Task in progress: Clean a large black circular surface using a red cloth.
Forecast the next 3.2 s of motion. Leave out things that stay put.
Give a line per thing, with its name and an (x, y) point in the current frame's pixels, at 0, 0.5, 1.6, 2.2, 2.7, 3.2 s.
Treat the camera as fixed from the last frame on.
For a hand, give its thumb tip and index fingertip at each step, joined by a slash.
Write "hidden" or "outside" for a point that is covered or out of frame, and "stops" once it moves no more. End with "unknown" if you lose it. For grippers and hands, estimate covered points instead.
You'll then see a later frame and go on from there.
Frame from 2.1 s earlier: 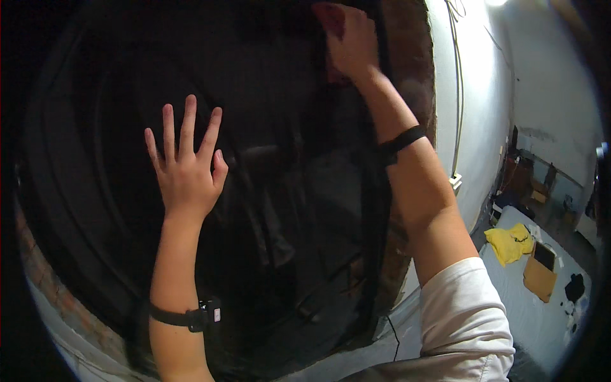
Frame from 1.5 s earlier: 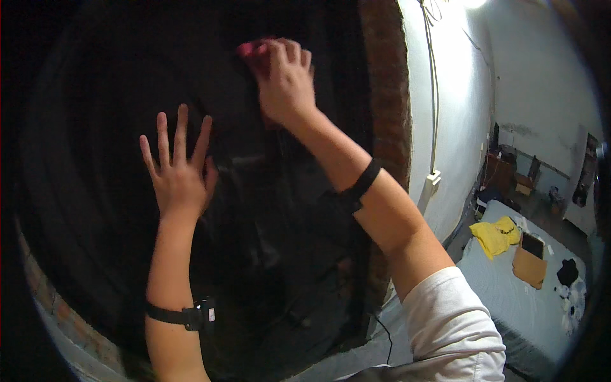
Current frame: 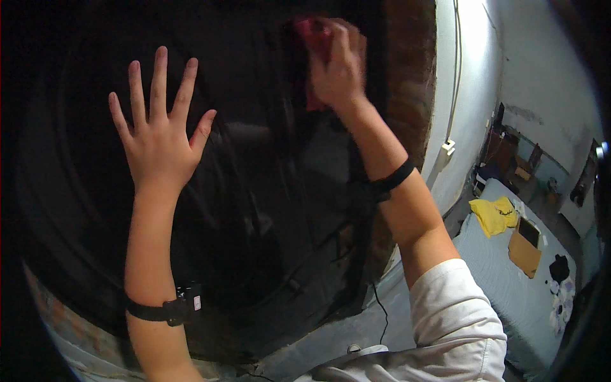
red cloth: (317, 50) (346, 35) outside (330, 48) (352, 146) (343, 211)
right hand: (313, 43)/(321, 19) (343, 28)/(359, 7) outside (348, 22)/(370, 14) (351, 141)/(374, 131) (351, 201)/(369, 194)

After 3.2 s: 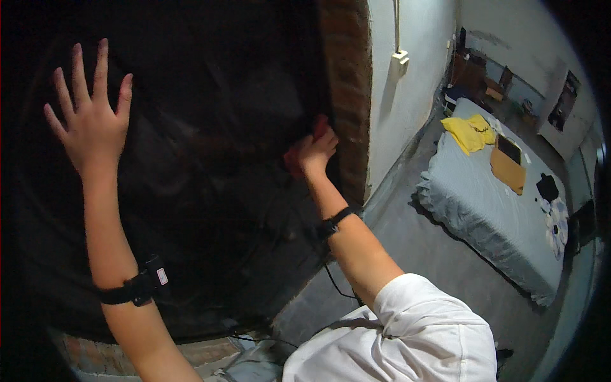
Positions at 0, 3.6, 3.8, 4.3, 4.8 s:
red cloth: (305, 146) (294, 230) (306, 223) (308, 206) (283, 211)
right hand: (310, 134)/(328, 123) (290, 229)/(303, 211) (303, 223)/(313, 205) (300, 209)/(308, 195) (282, 218)/(282, 192)

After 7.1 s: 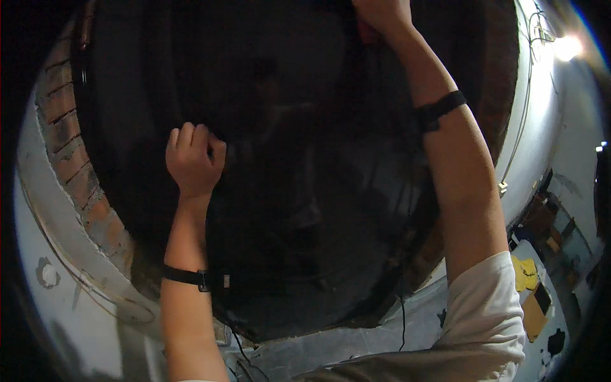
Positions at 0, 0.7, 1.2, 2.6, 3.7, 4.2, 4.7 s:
red cloth: (368, 23) (285, 192) (332, 248) (369, 174) (404, 64) outside (390, 9)
left hand: (210, 130)/(206, 134) (202, 126)/(201, 135) (206, 125)/(203, 135) (224, 123)/(219, 129) (216, 135)/(211, 142) (197, 143)/(192, 143) (201, 139)/(196, 144)
right hand: outside (273, 207)/(249, 195) (324, 257)/(307, 259) (373, 160)/(400, 157) (405, 62)/(420, 34) outside outside

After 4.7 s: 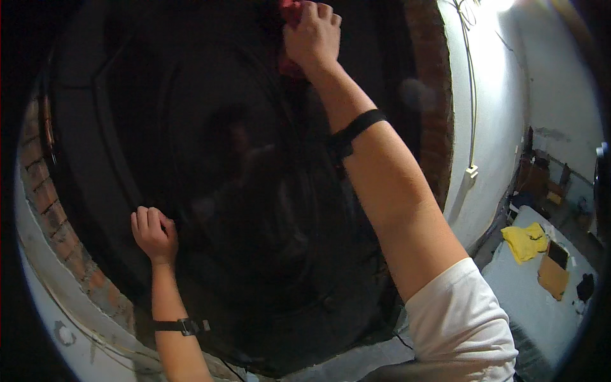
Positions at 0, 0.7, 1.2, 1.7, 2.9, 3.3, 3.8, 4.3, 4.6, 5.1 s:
red cloth: (292, 36) (262, 20) (293, 76) (310, 144) (333, 242) (320, 176) (326, 228) (326, 279) (319, 299) (335, 191)
left hand: (160, 211)/(157, 216) (160, 216)/(155, 213) (155, 213)/(155, 216) (154, 211)/(155, 216) (152, 206)/(152, 209) (151, 204)/(150, 205) (152, 202)/(150, 207) (209, 257)/(196, 238) (211, 263)/(199, 241) (213, 260)/(202, 238)
right hand: (286, 22)/(300, 3) (279, 26)/(256, 1) (307, 87)/(276, 65) (319, 156)/(291, 140) (340, 246)/(319, 243) (329, 184)/(305, 173) (330, 237)/(317, 223) (330, 285)/(319, 274) (324, 305)/(312, 295) (337, 200)/(335, 176)

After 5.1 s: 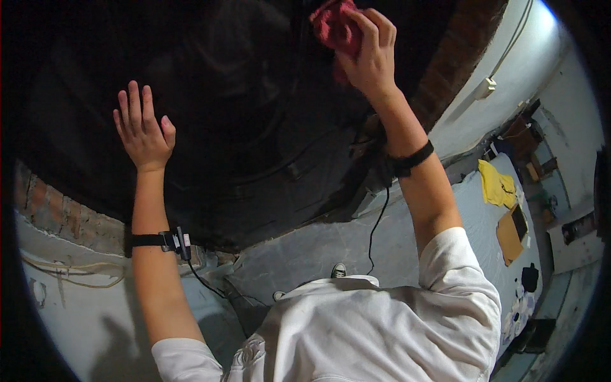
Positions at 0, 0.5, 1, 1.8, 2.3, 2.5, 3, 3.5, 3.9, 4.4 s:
red cloth: (339, 31) (307, 108) (261, 167) (344, 67) (299, 129) (286, 146) (224, 172) (275, 152) outside outside
left hand: (161, 111)/(149, 81) (163, 111)/(149, 82) (164, 113)/(148, 83) (166, 108)/(155, 78) (167, 110)/(156, 80) (172, 108)/(159, 77) (184, 104)/(174, 70) (180, 103)/(170, 72) (176, 112)/(165, 80) (176, 110)/(165, 81)
right hand: (336, 43)/(346, 10) (306, 118)/(310, 96) (260, 173)/(262, 157) (339, 80)/(349, 51) (291, 138)/(297, 120) (275, 153)/(286, 136) (219, 180)/(223, 159) (278, 165)/(272, 141) outside unknown

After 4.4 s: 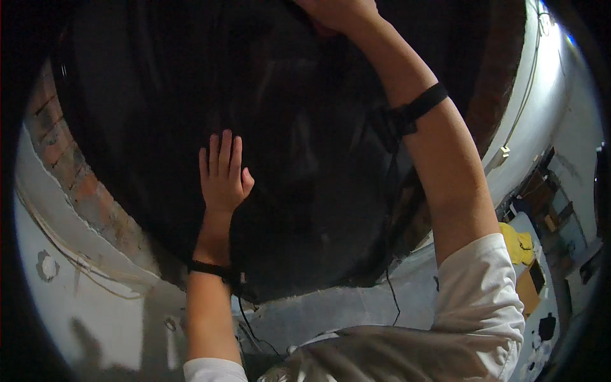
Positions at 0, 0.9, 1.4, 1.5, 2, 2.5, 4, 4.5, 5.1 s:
red cloth: (325, 25) (293, 208) (295, 86) (317, 16) (332, 39) (344, 172) outside (267, 129) (303, 202)
left hand: (242, 164)/(238, 136) (179, 160)/(173, 154) (180, 166)/(174, 160) (186, 163)/(180, 158) (186, 163)/(182, 158) (188, 160)/(185, 155) (192, 165)/(187, 160) (189, 161)/(185, 155) (187, 162)/(182, 157)
right hand: outside (290, 217)/(274, 211) (304, 95)/(294, 61) (316, 17)/outside (338, 14)/outside (337, 170)/(360, 159) outside (266, 143)/(230, 127) (301, 213)/(282, 208)

